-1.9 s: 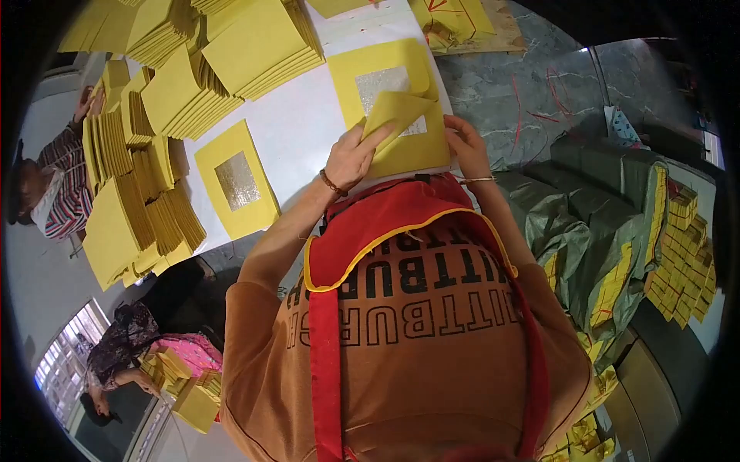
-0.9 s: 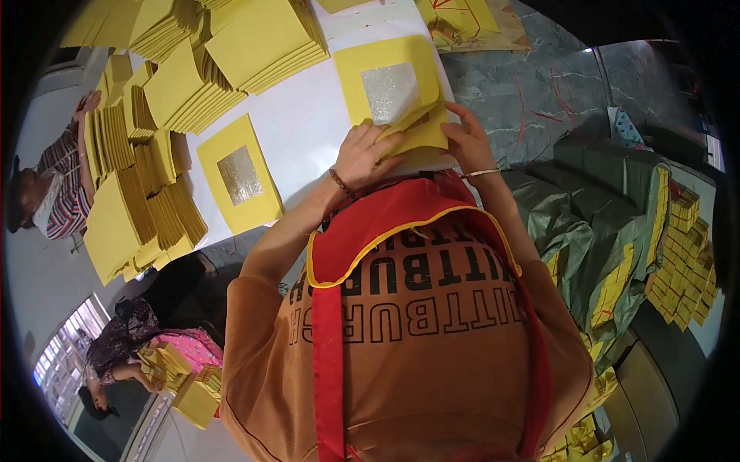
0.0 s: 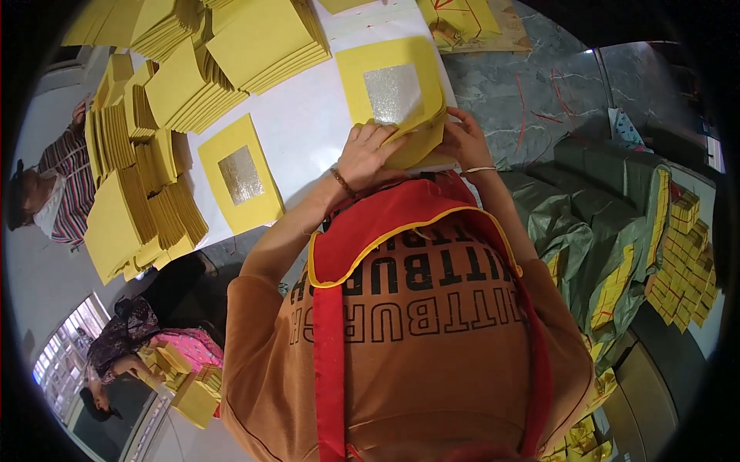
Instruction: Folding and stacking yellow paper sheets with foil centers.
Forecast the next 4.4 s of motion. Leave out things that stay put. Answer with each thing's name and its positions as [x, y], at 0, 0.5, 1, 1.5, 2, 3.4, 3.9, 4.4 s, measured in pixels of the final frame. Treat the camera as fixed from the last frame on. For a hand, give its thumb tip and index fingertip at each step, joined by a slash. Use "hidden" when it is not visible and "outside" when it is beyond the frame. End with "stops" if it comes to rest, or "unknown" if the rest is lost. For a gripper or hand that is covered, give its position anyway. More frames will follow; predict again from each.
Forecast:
yellow paper sheets with foil center: [393, 92] [393, 94] [393, 94] [400, 81] [394, 105] [436, 61] [411, 91] [399, 121]
left hand: [400, 171]/[408, 137] [395, 168]/[405, 138] [386, 156]/[390, 142] [359, 84]/[307, 37] [334, 122]/[327, 90] [321, 102]/[310, 75] [383, 131]/[399, 112] [372, 155]/[379, 141]
right hand: [445, 121]/[445, 110] [457, 115]/[447, 111] [458, 97]/[436, 101] [453, 115]/[443, 87] [456, 128]/[459, 78] [471, 99]/[468, 86] [430, 146]/[421, 130] [440, 155]/[434, 137]

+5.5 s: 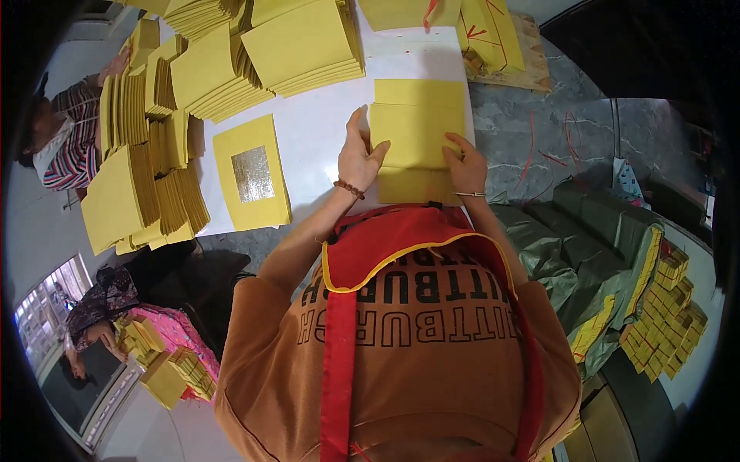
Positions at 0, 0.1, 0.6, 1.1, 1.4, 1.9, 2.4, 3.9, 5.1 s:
yellow paper sheets with foil center: [415, 139] [417, 138] [416, 134] [413, 136] [415, 136] [300, 55] [308, 47] [295, 45] [295, 45]
yellow paper sheets with foil center: [419, 94] [419, 94] [419, 94] [419, 94] [419, 94] [419, 94] [419, 94] [419, 94] [422, 127]
left hand: [384, 144]/[362, 112] [392, 141]/[378, 107] [419, 160]/[428, 133] [393, 165]/[407, 131] [405, 161]/[421, 137] [278, 86]/[287, 54] [293, 67]/[310, 41] [385, 151]/[385, 117] [394, 159]/[393, 159]
right hand: [445, 151]/[449, 139] [446, 148]/[450, 134] [412, 157]/[419, 126] [405, 157]/[414, 126] [461, 136]/[466, 115] [482, 143]/[481, 133] [477, 144]/[475, 135] [470, 146]/[468, 134] [471, 148]/[463, 140]

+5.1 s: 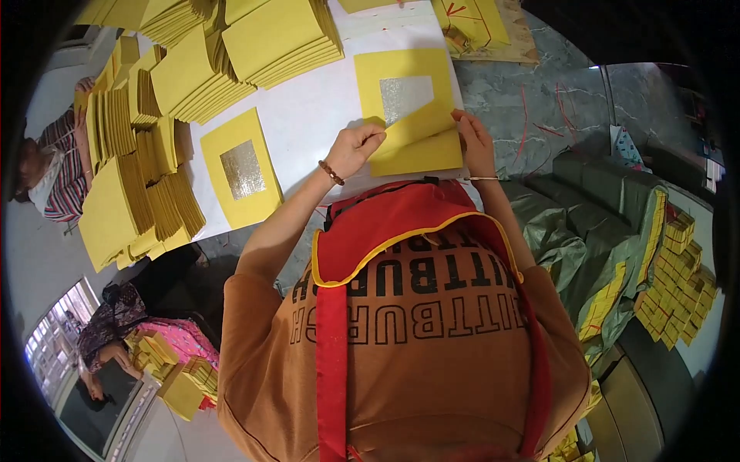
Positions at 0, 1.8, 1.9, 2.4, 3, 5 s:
yellow paper sheets with foil center: [407, 102] [407, 103] [407, 104] [407, 103] [411, 118] [406, 112]
left hand: [383, 137]/[383, 138] [387, 147]/[393, 137] [386, 145]/[391, 134] [374, 154]/[372, 110] [372, 149]/[385, 131] [412, 132]/[410, 100]
right hand: [461, 119]/[452, 112] [458, 133]/[467, 106] [454, 129]/[464, 101] [440, 127]/[439, 111] [447, 148]/[444, 129] [411, 145]/[417, 114]

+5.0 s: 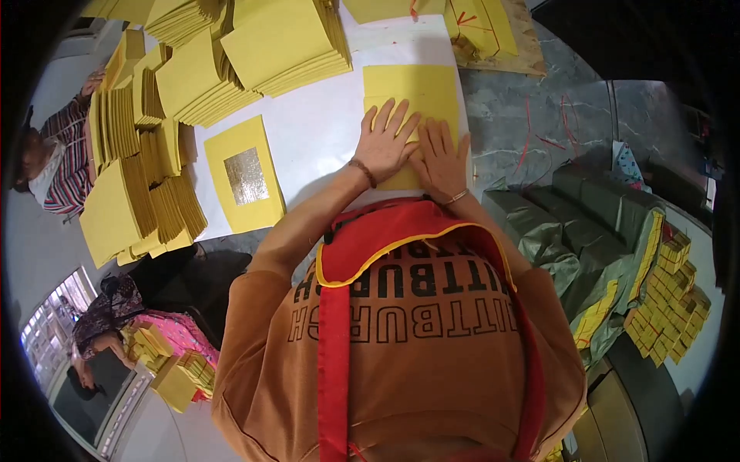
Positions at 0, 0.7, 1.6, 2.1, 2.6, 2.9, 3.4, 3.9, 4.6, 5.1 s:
yellow paper sheets with foil center: [410, 127] [411, 117] [287, 37] [291, 40] [294, 41] [285, 36] stops
yellow paper sheets with foil center: [409, 79] [409, 79] [409, 79] [409, 79] [409, 79] [409, 79] [413, 124] [413, 126] [404, 126] [401, 124]
left hand: [415, 147]/[415, 115] [410, 140]/[424, 119] [281, 57]/[292, 29] [296, 64]/[302, 37] [300, 76]/[308, 40] [310, 75]/[308, 34] [377, 141]/[366, 105] [367, 150]/[391, 130] [374, 141]/[368, 130] [369, 133]/[362, 121]
right hand: [413, 160]/[421, 130] [478, 133]/[481, 116] [462, 138]/[462, 127] [459, 140]/[460, 129] [460, 138]/[461, 125] [466, 143]/[468, 127] [455, 137]/[457, 122] [450, 143]/[450, 121] [439, 137]/[448, 119] [431, 133]/[438, 114]

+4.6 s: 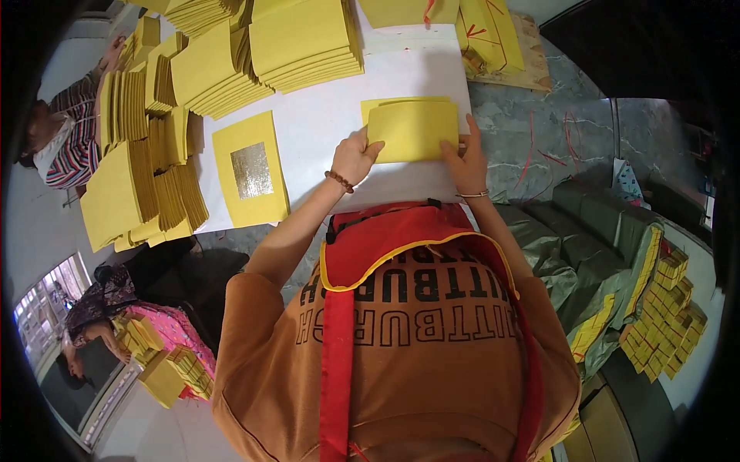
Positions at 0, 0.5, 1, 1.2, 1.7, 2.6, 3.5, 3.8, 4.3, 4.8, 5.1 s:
yellow paper sheets with foil center: [412, 131] [409, 130] [408, 128] [408, 131] [411, 130] [407, 129] [303, 34] [301, 33] stops
left hand: [381, 145]/[375, 133] [377, 136]/[370, 125] [409, 135]/[410, 110] [423, 148]/[427, 118] [412, 142]/[417, 111] [404, 159]/[418, 130] [286, 57]/[299, 31] [311, 65]/[301, 31] [314, 66]/[306, 27] [318, 69]/[322, 30] [317, 70]/[330, 35]
right hand: [444, 144]/[454, 127] [437, 140]/[445, 122] [438, 138]/[445, 125] [438, 140]/[445, 124] [407, 142]/[418, 109] [441, 118]/[444, 98] [468, 114]/[466, 106] stops

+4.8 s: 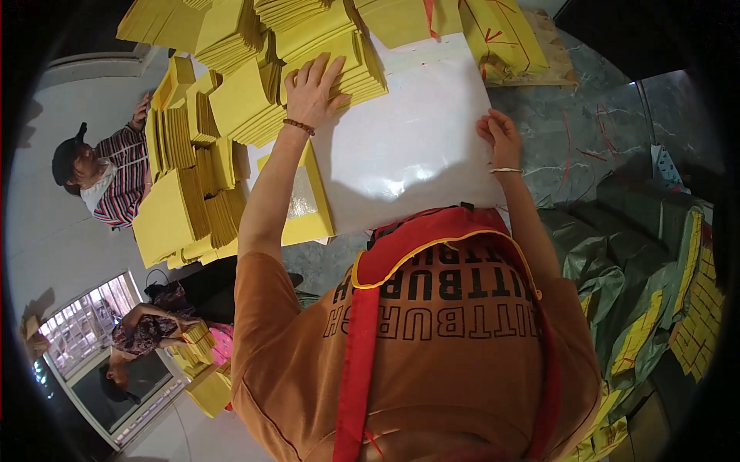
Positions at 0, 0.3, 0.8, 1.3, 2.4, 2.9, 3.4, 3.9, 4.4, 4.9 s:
yellow paper stack with shiny foil center: [297, 193] [297, 193] [297, 193] [297, 193] [297, 193] [297, 193] [303, 188] [309, 178] [287, 188] [287, 188]
red plastic ribbon: [429, 12] [429, 12] [429, 12] [429, 12] [429, 12] [429, 12] [429, 12] [429, 12] [429, 12] outside
left hand: [346, 94]/[342, 58] [345, 95]/[350, 62] [335, 90]/[359, 81] [344, 96]/[356, 83] [351, 85]/[350, 63] [429, 186]/[439, 176] [293, 190]/[269, 188] [283, 191]/[274, 182] [265, 89]/[260, 74] outside
right hand: [490, 119]/[488, 111] [490, 120]/[489, 111] [490, 119]/[487, 111] [490, 119]/[487, 111] [490, 117]/[487, 110] [479, 104]/[474, 97] [481, 97]/[475, 90] [449, 126]/[443, 120] unknown

